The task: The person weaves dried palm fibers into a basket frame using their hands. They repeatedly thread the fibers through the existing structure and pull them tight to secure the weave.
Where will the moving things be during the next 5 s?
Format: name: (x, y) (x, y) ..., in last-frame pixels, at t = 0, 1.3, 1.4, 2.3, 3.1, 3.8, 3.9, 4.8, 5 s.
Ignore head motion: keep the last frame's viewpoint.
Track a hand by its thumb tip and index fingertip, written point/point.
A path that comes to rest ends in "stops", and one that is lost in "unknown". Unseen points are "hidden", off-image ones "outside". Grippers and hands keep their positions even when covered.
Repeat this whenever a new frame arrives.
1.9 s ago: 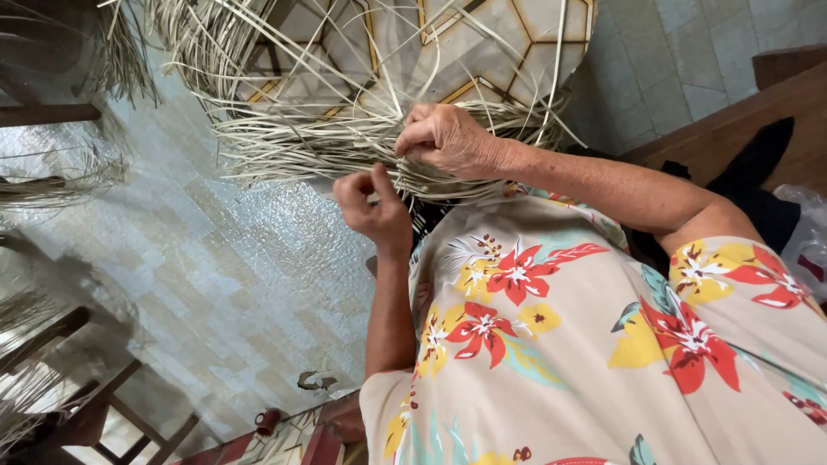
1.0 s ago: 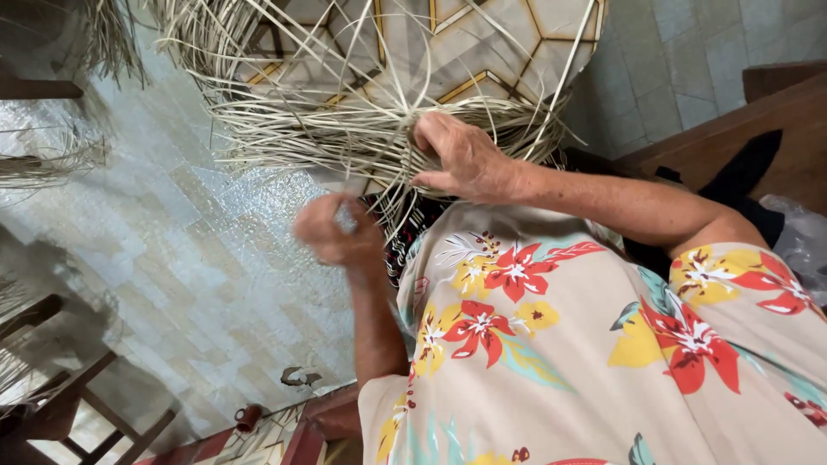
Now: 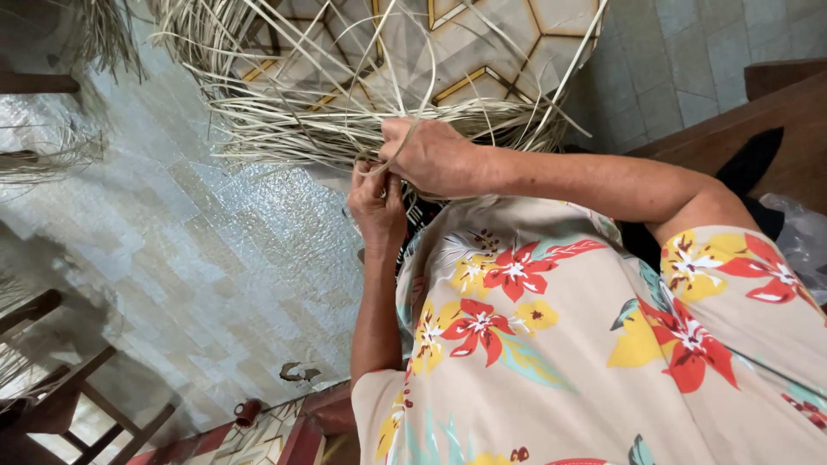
partly woven palm fiber basket with long loose strands: (421, 147) (427, 148) (427, 148) (428, 145) (432, 143) stops
left hand: (396, 169)/(396, 170) (408, 160)/(410, 162) (406, 160)/(410, 162) (402, 160)/(410, 166) (408, 155)/(415, 161) (414, 151)/(415, 156) (415, 152)/(412, 159) (410, 146)/(418, 147) (411, 149)/(416, 152)
right hand: (388, 163)/(391, 156) (412, 166)/(418, 158) (428, 163)/(432, 161) (402, 163)/(386, 162) (423, 160)/(427, 150) (426, 160)/(409, 167) (409, 159)/(387, 155) (442, 158)/(457, 153) (442, 147)/(448, 143)

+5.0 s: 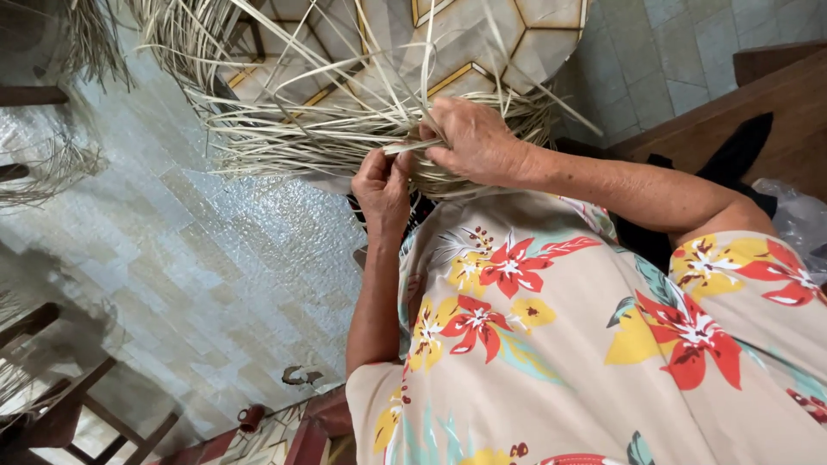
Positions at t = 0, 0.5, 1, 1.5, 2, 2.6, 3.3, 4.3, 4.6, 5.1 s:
partly woven palm fiber basket with long loose strands: (426, 145) (429, 144) (429, 144) (441, 138) (430, 141) (425, 144) (417, 141) (410, 147) stops
left hand: (402, 150)/(406, 153) (401, 145)/(407, 151) (403, 143)/(405, 161) (403, 138)/(403, 146) (306, 116)/(305, 116) (402, 137)/(399, 148) (395, 136)/(391, 142) (382, 150)/(386, 140) (372, 159)/(365, 155) (262, 238)/(174, 338)
right hand: (432, 147)/(438, 143) (426, 152)/(434, 144) (419, 145)/(391, 145) (430, 219)/(432, 220) (444, 169)/(453, 169) (425, 168)/(435, 165) (397, 140)/(395, 137) (398, 139)/(396, 141) (394, 142)/(392, 144) (389, 140)/(390, 144)

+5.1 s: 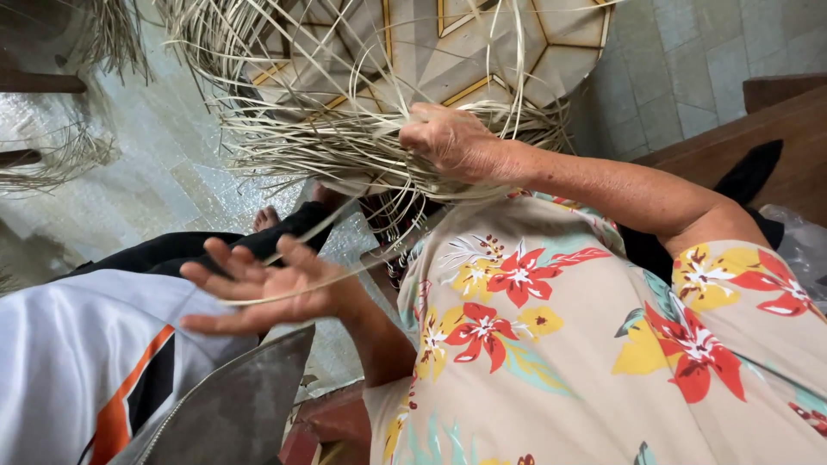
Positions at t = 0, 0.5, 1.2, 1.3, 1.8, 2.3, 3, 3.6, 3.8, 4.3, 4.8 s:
partly woven palm fiber basket with long loose strands: (426, 155) (436, 153) (430, 159) (429, 157) (431, 156) (440, 155) stops
left hand: (283, 235)/(192, 328) (422, 172)/(395, 166) (407, 172)/(410, 170) (407, 169)/(410, 168) (402, 165)/(410, 164) (414, 161)/(415, 156) (416, 157)/(415, 153) (413, 151)/(422, 161) (413, 154)/(417, 158) (416, 149)/(420, 155) (414, 147)/(422, 152)
right hand: (408, 146)/(409, 150) (433, 149)/(438, 146) (393, 171)/(397, 166) (391, 169)/(399, 166) (405, 166)/(410, 171) (427, 165)/(447, 165) (441, 169)/(437, 172) (417, 148)/(408, 145) (424, 171)/(425, 163) (448, 160)/(464, 161) (442, 167)/(432, 165)

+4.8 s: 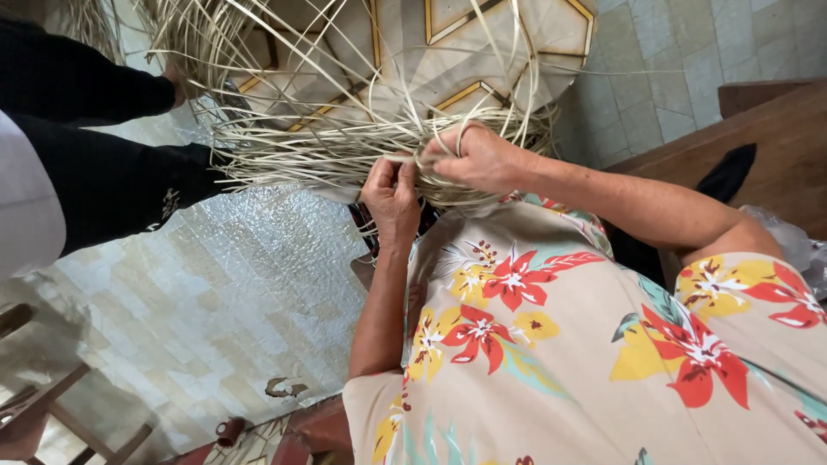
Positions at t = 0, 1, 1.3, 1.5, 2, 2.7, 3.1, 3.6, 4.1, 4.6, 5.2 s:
left hand: (405, 154)/(414, 159) (408, 155)/(415, 162) (412, 156)/(416, 161) (414, 154)/(416, 158) (419, 154)/(419, 157) (412, 149)/(415, 152) (415, 148)/(418, 160) (416, 151)/(413, 166) (355, 123)/(354, 117) (412, 155)/(406, 159) (407, 147)/(399, 152)
right hand: (434, 173)/(424, 172) (416, 151)/(424, 147) (431, 148)/(442, 144) (448, 147)/(457, 154) (441, 153)/(452, 156) (437, 166)/(444, 163) (438, 160)/(416, 165) (472, 278)/(493, 256) (458, 187)/(465, 185) (449, 187)/(454, 186) (410, 146)/(412, 148)

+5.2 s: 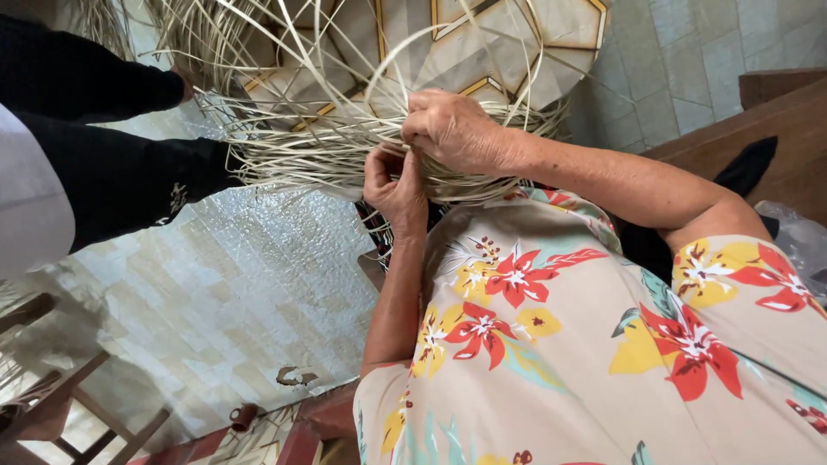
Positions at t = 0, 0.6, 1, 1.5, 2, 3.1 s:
left hand: (410, 143)/(402, 148) (402, 157)/(395, 147) (388, 181)/(382, 208) (248, 225)/(242, 228) (478, 231)/(477, 230) (403, 174)/(405, 173)
right hand: (414, 142)/(416, 144) (412, 134)/(414, 140) (408, 139)/(413, 146) (409, 140)/(413, 148) (405, 145)/(411, 149) (405, 172)/(418, 169)

